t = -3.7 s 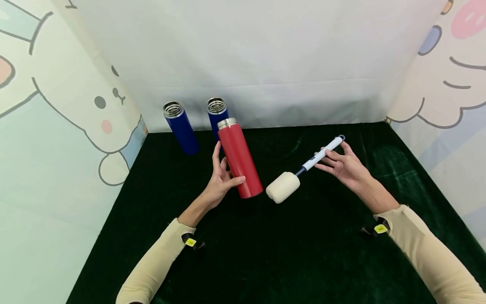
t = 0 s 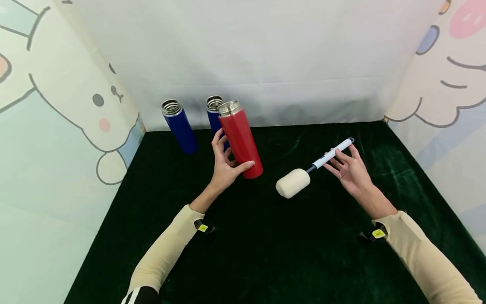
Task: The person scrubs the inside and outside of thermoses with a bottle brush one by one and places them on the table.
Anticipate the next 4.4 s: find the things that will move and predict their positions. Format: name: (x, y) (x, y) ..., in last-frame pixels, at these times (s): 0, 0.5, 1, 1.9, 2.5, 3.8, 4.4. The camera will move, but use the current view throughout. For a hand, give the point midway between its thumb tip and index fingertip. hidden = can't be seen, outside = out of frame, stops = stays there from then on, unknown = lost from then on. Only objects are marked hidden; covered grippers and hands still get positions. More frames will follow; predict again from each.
red thermos: (241, 141) (246, 133) (252, 126) (261, 122) stops
left hand: (236, 144) (242, 138) (249, 129) (259, 124) (259, 129) (237, 176) (238, 177)
right hand: (348, 145) (348, 147) (344, 147) (330, 141) (316, 135) (304, 135) (304, 135)

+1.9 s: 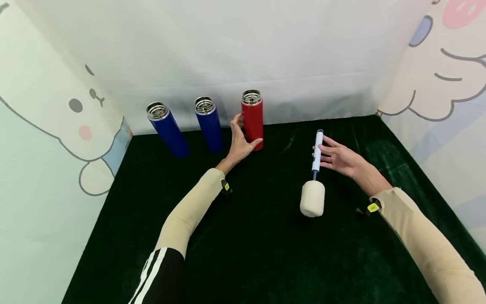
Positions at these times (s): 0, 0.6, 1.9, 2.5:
bottle brush with white sponge head: (315, 174) (306, 166) (300, 163) (301, 162)
left hand: (252, 124) (252, 129) (231, 180) (232, 181)
right hand: (325, 139) (311, 133) (298, 133) (298, 134)

